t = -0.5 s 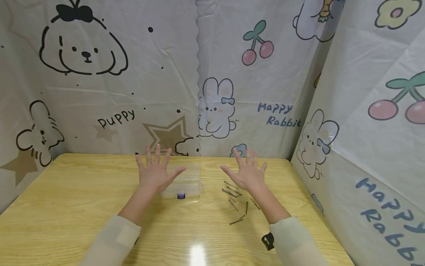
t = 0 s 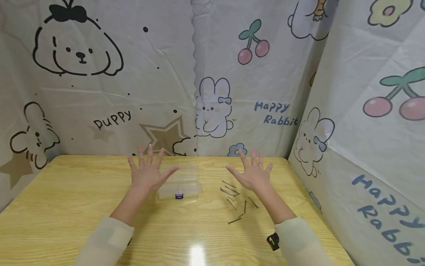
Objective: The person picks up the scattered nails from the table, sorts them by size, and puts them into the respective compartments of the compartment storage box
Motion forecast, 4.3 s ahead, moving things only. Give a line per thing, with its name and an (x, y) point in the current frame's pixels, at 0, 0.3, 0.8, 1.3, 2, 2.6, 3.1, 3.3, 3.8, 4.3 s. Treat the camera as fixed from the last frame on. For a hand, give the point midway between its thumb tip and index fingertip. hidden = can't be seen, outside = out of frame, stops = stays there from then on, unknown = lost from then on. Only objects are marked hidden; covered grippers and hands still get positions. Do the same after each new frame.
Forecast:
left hand: (171, 157) (167, 158) (163, 160) (159, 164) (164, 177) (167, 181) stops
right hand: (233, 157) (234, 159) (237, 162) (240, 165) (245, 184) (249, 192) (249, 195) (250, 198) (250, 202) (252, 202)

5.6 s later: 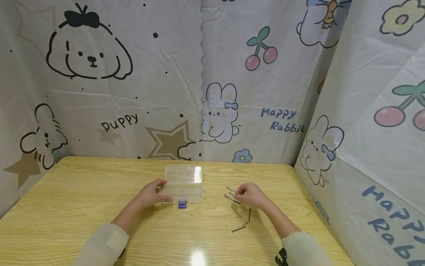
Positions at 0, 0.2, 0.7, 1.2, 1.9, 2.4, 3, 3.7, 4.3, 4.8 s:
long metal nail: (233, 194) (227, 195) (216, 195) (207, 193) (190, 192) (179, 192) (173, 194) stops
right hand: (235, 195) (229, 195) (218, 194) (210, 192) (194, 191) (183, 192) (178, 193) (176, 194) (181, 191) (199, 191)

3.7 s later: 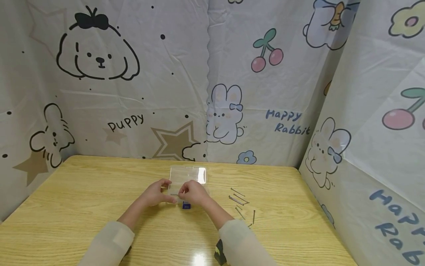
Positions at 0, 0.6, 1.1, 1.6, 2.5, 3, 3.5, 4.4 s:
right hand: (181, 194) (186, 192) (203, 191) (221, 194) (246, 202) (252, 206) (253, 208) (254, 211)

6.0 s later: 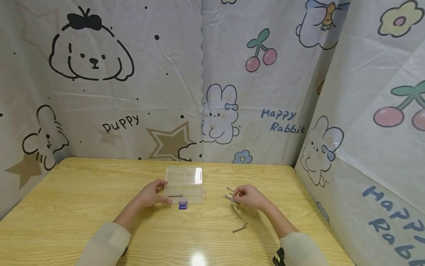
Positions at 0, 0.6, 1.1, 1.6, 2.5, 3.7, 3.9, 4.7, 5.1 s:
long metal nail: (228, 196) (219, 195) (209, 194) (198, 194) (183, 194) (174, 195) (174, 195) (175, 198) (175, 198)
right hand: (232, 196) (223, 195) (215, 193) (204, 193) (190, 193) (182, 193) (181, 193) (185, 192) (194, 191)

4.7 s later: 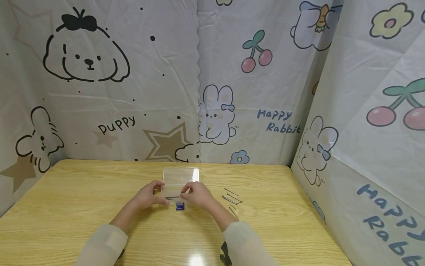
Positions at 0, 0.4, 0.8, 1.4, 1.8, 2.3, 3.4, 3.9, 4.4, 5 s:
long metal nail: (233, 212) (233, 212) (233, 212) (233, 212) (233, 212) (233, 212) (233, 211) (232, 211) (226, 210) (217, 207)
right hand: (182, 193) (191, 192) (200, 193) (215, 196) (225, 200) (231, 206) (238, 213) (238, 211) (232, 211) (224, 207)

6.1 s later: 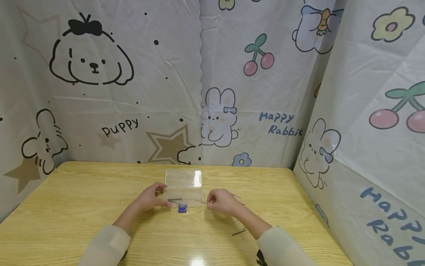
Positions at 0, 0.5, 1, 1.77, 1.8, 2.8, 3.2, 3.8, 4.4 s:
long metal nail: (201, 202) (192, 199) (183, 198) (175, 197) stops
right hand: (209, 202) (200, 200) (192, 198) (183, 198) (183, 198) (182, 196) (190, 195) (204, 201) (218, 209)

